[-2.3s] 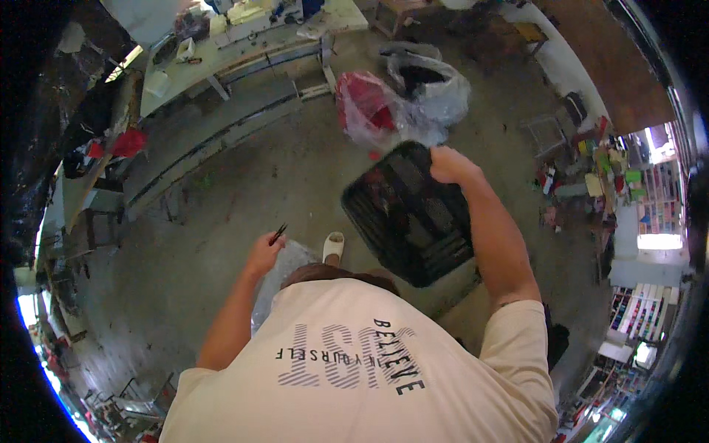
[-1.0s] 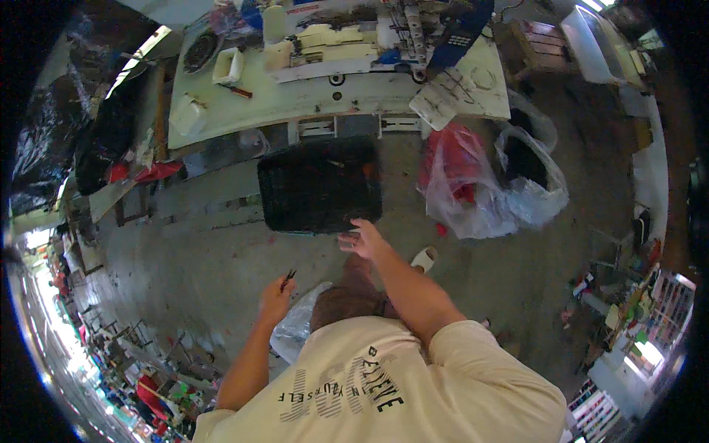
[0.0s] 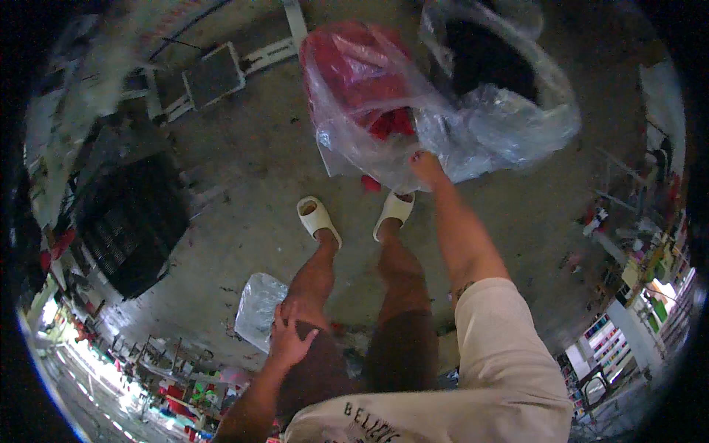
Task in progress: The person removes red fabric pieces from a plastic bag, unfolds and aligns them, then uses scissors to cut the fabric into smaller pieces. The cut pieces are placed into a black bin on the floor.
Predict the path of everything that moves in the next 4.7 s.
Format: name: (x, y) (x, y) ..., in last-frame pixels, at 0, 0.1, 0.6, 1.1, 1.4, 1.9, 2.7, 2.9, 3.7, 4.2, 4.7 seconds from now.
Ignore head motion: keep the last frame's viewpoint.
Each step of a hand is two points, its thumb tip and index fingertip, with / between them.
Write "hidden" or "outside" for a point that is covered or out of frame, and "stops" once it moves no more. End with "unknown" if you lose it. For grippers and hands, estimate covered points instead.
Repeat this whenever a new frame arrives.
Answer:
small black scissors: (415, 158) (418, 163) (433, 185) (458, 234) (472, 322) (482, 381) (458, 442) outside (495, 349) hidden hidden
chain of red fabric pieces: (390, 124) (390, 124) (415, 156) (432, 193) (447, 270) (432, 263) outside hidden outside hidden hidden
left hand: (306, 330)/(290, 306) (305, 327)/(286, 302) (321, 331)/(306, 310) (373, 265)/(365, 254) (395, 168)/(405, 181) (396, 228)/(402, 239) outside unknown
right hand: (410, 158)/(415, 157) (402, 139)/(405, 132) (424, 179)/(427, 179) (448, 240)/(449, 228) (455, 336)/(444, 315) (480, 397)/(466, 388) outside outside (446, 350)/(441, 326) unknown

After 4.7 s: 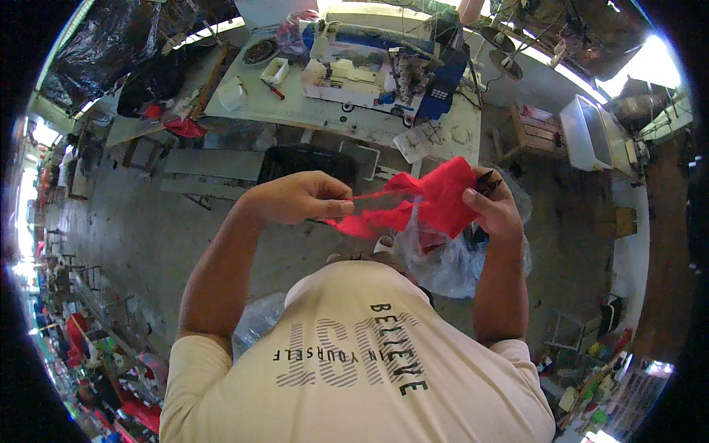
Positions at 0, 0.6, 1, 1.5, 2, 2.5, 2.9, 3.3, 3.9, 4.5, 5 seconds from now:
small black scissors: (486, 184) (418, 191) (396, 166) (375, 208) (383, 212) (370, 201) (392, 147) (379, 146) (329, 194) (349, 199) (330, 160)
chain of red fabric pieces: (427, 199) (306, 155) (354, 162) (345, 184) (331, 181) (240, 154) (286, 161) (310, 174) (318, 171) (278, 184) (230, 150)
left hand: (354, 206)/(333, 218) (215, 97)/(233, 113) (296, 179)/(306, 187) (338, 182)/(355, 189) (287, 163)/(305, 164) (141, 121)/(174, 117) (241, 117)/(282, 111) (274, 142)/(274, 173) (296, 174)/(316, 175) (224, 170)/(236, 167) (247, 144)/(261, 132)
right hand: (460, 188)/(452, 167) (412, 203)/(403, 206) (371, 171)/(364, 181) (352, 219)/(343, 212) (362, 222)/(358, 216) (354, 210)/(352, 204) (363, 152)/(348, 135) (360, 162)/(361, 160) (301, 201)/(297, 204) (336, 219)/(336, 212) (315, 168)/(305, 154)

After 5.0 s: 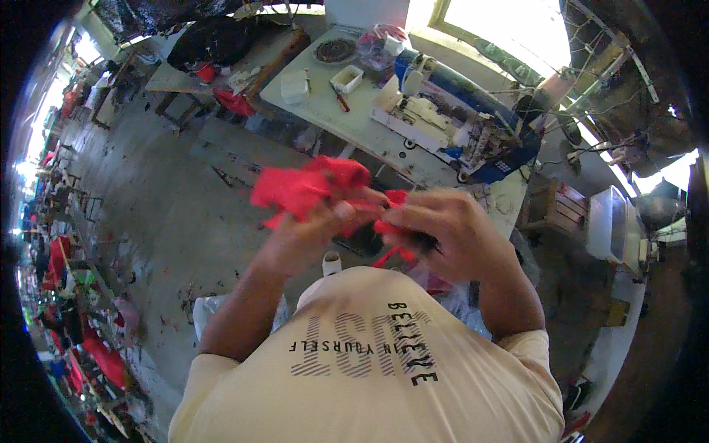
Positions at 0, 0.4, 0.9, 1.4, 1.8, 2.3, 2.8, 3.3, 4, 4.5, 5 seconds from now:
small black scissors: (421, 240) (431, 215) (385, 237) (336, 260) (362, 274) (411, 222) (397, 163) (390, 193) (340, 270) (368, 255) (398, 238)
chain of red fabric pieces: (316, 188) (356, 212) (355, 212) (364, 222) (335, 231) (267, 213) (358, 226) (277, 205) (291, 218) (334, 251) (370, 245)
left hand: (342, 194)/(354, 178) (345, 200)/(351, 188) (330, 239)/(325, 236) (331, 217)/(347, 234) (318, 208)/(331, 207) (231, 174)/(247, 165) (321, 212)/(341, 213) (295, 209)/(302, 209) (290, 223)/(295, 236) (332, 259)/(318, 257) (376, 255)/(373, 240)
right hand: (402, 241)/(398, 224) (415, 240)/(415, 221) (405, 208)/(393, 213) (339, 268)/(333, 253) (356, 285)/(347, 258) (390, 237)/(389, 227) (377, 178)/(381, 166) (365, 200)/(363, 199) (329, 272)/(314, 246) (325, 279)/(319, 207) (382, 266)/(368, 220)

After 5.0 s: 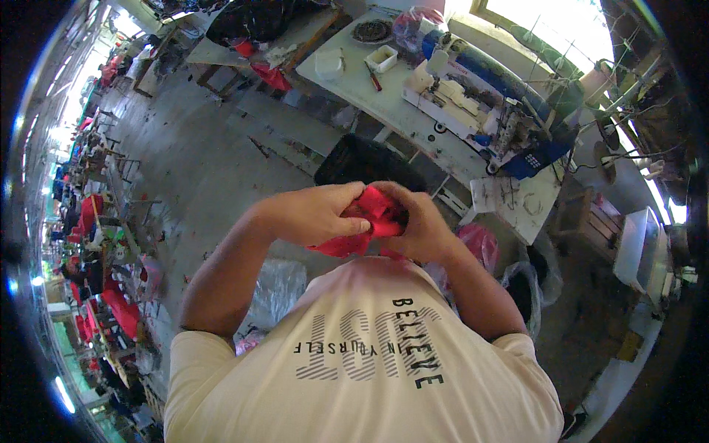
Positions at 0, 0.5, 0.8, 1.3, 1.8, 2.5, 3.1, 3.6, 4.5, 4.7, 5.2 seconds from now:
small black scissors: (399, 215) (432, 159) (404, 151) (381, 172) (362, 190) (365, 182) (363, 193) hidden hidden (422, 339) (434, 314)
chain of red fabric pieces: (368, 217) (405, 188) (375, 182) (364, 181) (360, 186) (365, 179) (356, 197) (352, 194) (388, 195) stops
left hand: (368, 227)/(373, 213) (377, 183)/(384, 183) (363, 169)/(369, 172) (356, 178)/(364, 172) (353, 189)/(363, 178) (351, 189)/(369, 174) (351, 201)/(368, 183) (353, 184)/(363, 167) (372, 283)/(377, 276) (366, 301)/(370, 295) (350, 301)/(354, 295)
right hand: (379, 240)/(370, 192) (412, 183)/(401, 153) (385, 161)/(392, 142) (375, 189)/(379, 198) (362, 184)/(366, 196) (359, 180)/(365, 195) (360, 188)/(367, 201) (395, 195)/(392, 209) (429, 337)/(426, 340) (419, 337)/(418, 339) (451, 274)/(456, 275)

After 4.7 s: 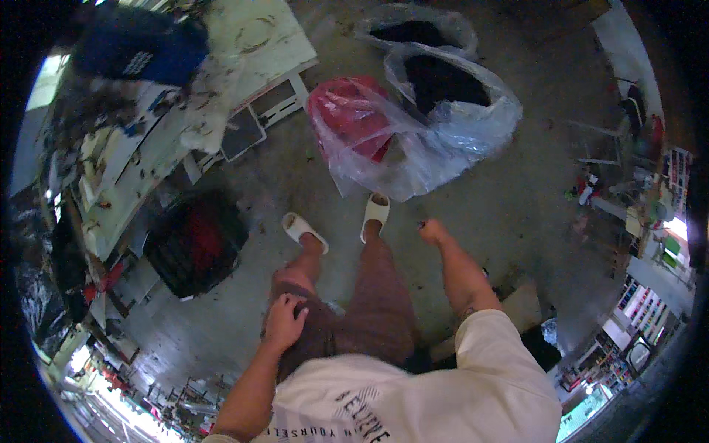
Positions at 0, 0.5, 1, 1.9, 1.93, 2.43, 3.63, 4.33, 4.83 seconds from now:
small black scissors: (422, 224) (400, 194) (379, 165) (378, 169) (379, 169) hidden hidden (425, 196) (443, 229)
chain of red fabric pieces: hidden hidden (374, 170) (373, 159) (373, 159) hidden (358, 169) (394, 184) (394, 208)
clear plastic bag of red fabric: (363, 133) (363, 133) (363, 133) (359, 135) (359, 136) (349, 134) (360, 147) (366, 146) (369, 149)
left hand: (307, 311)/(304, 300) (317, 304)/(314, 296) (332, 306)/(327, 301) (331, 142)/(312, 137) (324, 138)/(307, 133) (335, 146)/(332, 139) (331, 137)/(315, 138) (314, 157)/(311, 153) (326, 172)/(325, 157)
right hand: (416, 227)/(420, 226) (369, 143)/(375, 135) (370, 163)/(373, 162) (370, 172)/(366, 167) (369, 172)/(365, 167) (350, 119)/(351, 110) (374, 159)/(373, 150) (410, 204)/(419, 200) (431, 238)/(422, 218)

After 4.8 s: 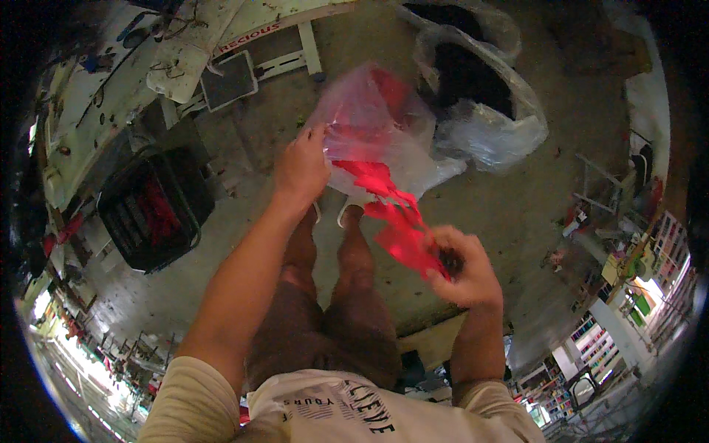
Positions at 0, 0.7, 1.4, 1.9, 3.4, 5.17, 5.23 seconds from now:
small black scissors: (450, 261) (544, 332) (483, 314) (487, 344) hidden (513, 271) (520, 282)
chain of red fabric pieces: (397, 221) (438, 257) (407, 323) (388, 341) (339, 356) outside outside
left hand: (317, 151)/(321, 133) (367, 205)/(378, 178) (383, 382)/(362, 370) (338, 367)/(320, 359) outside unknown
right hand: (433, 268)/(428, 242) (513, 359)/(515, 339) (483, 339)/(467, 297) (452, 368)/(437, 349) (456, 307)/(454, 292) (492, 290)/(491, 265) (501, 299)/(498, 273)

